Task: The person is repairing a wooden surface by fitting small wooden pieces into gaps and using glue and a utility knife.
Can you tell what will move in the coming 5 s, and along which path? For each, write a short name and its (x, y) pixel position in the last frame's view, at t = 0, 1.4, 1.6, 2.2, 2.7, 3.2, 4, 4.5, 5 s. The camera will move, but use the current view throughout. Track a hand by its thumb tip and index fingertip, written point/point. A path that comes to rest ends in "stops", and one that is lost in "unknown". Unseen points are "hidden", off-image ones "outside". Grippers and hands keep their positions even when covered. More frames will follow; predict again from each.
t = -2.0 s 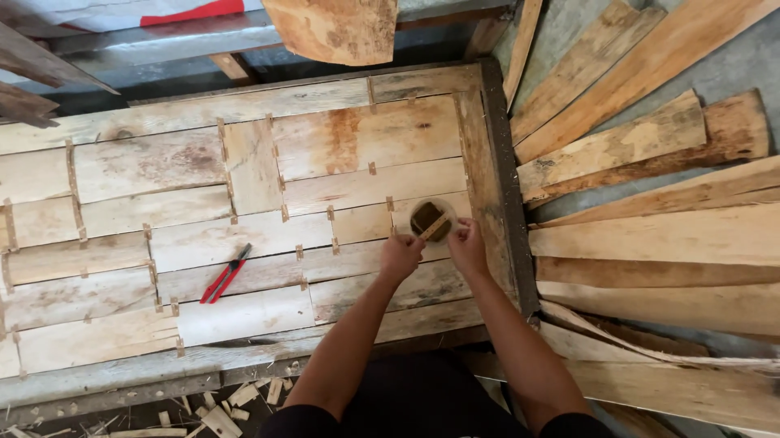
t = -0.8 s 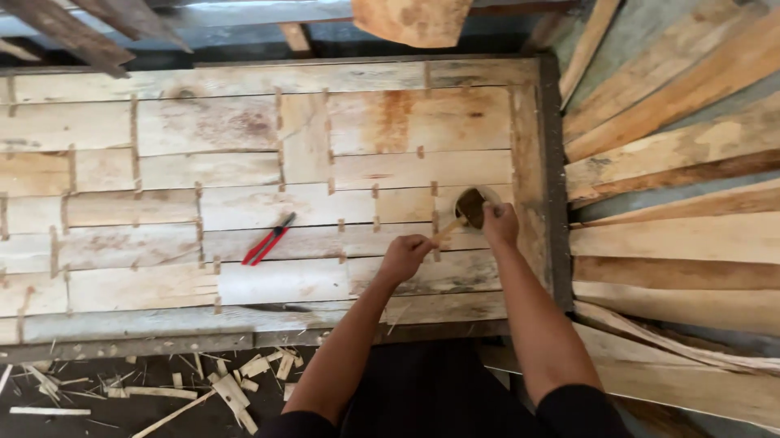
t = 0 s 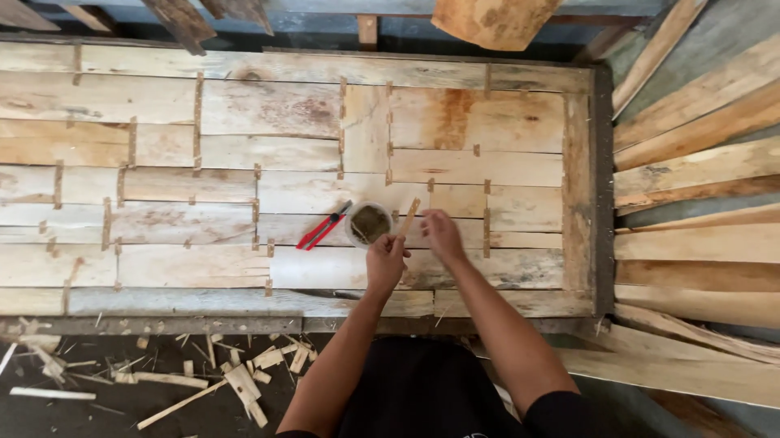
strip of brown paper tape: (406, 223) (511, 242) (518, 235) (526, 214) (527, 212) (528, 212) (532, 211) (520, 213) (508, 215)
left hand: (401, 236)/(404, 244) (506, 253)/(500, 256) (512, 252)/(510, 253) (523, 226)/(518, 228) (526, 224)/(519, 228) (526, 224)/(521, 227) (537, 219)/(530, 224) (559, 234)/(553, 235) (513, 226)/(505, 229)
right hand: (428, 215)/(421, 215) (522, 222)/(521, 227) (529, 213)/(531, 217) (530, 185)/(536, 183) (529, 184)/(536, 181) (527, 183)/(536, 179) (527, 193)/(539, 179) (526, 195)/(536, 181) (523, 187)/(535, 181)

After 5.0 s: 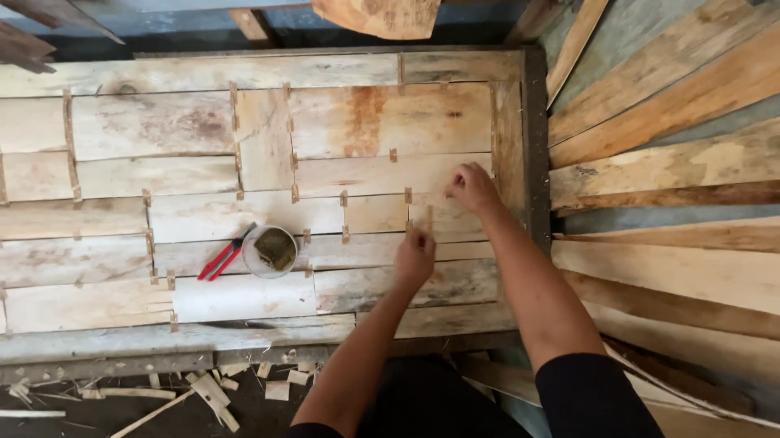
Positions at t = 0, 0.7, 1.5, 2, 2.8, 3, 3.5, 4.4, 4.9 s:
strip of brown paper tape: (428, 225) (448, 259) (449, 262) (449, 264) (444, 272) (443, 273) (348, 275) (282, 254) (269, 297)
left hand: (432, 238)/(426, 241) (449, 272)/(445, 278) (451, 274)/(451, 281) (451, 273)/(451, 280) (471, 286)/(465, 286) (440, 287)/(437, 287) (352, 287)/(351, 287) (278, 266)/(275, 276) (266, 309)/(268, 317)
right hand: (445, 190)/(457, 183) (469, 221)/(472, 219) (448, 242)/(463, 243) (447, 249)/(463, 244) (449, 254)/(464, 241) (447, 240)/(463, 241) (368, 274)/(368, 266) (280, 262)/(310, 233) (281, 253)/(312, 235)

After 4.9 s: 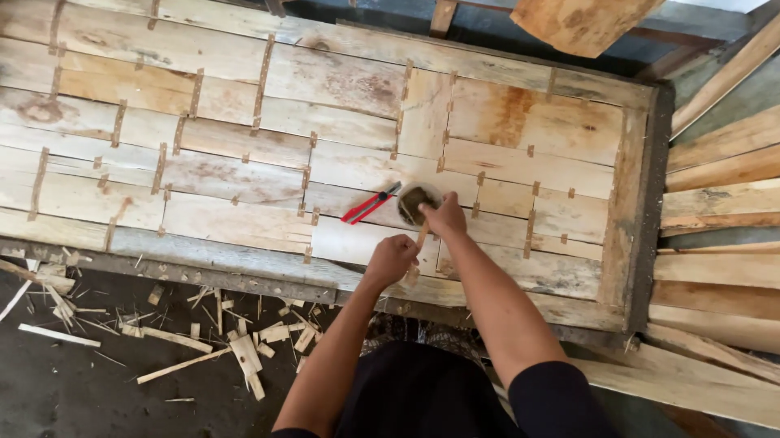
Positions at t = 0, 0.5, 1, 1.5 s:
strip of brown paper tape: (422, 237) (426, 248) (429, 278) (413, 277)
left hand: (418, 247)/(413, 256) (420, 269)/(419, 272) (420, 300)/(420, 302) (413, 299)/(413, 303)
right hand: (418, 209)/(445, 201) (455, 249)/(453, 252) (444, 262)/(439, 256) (435, 280)/(438, 277)

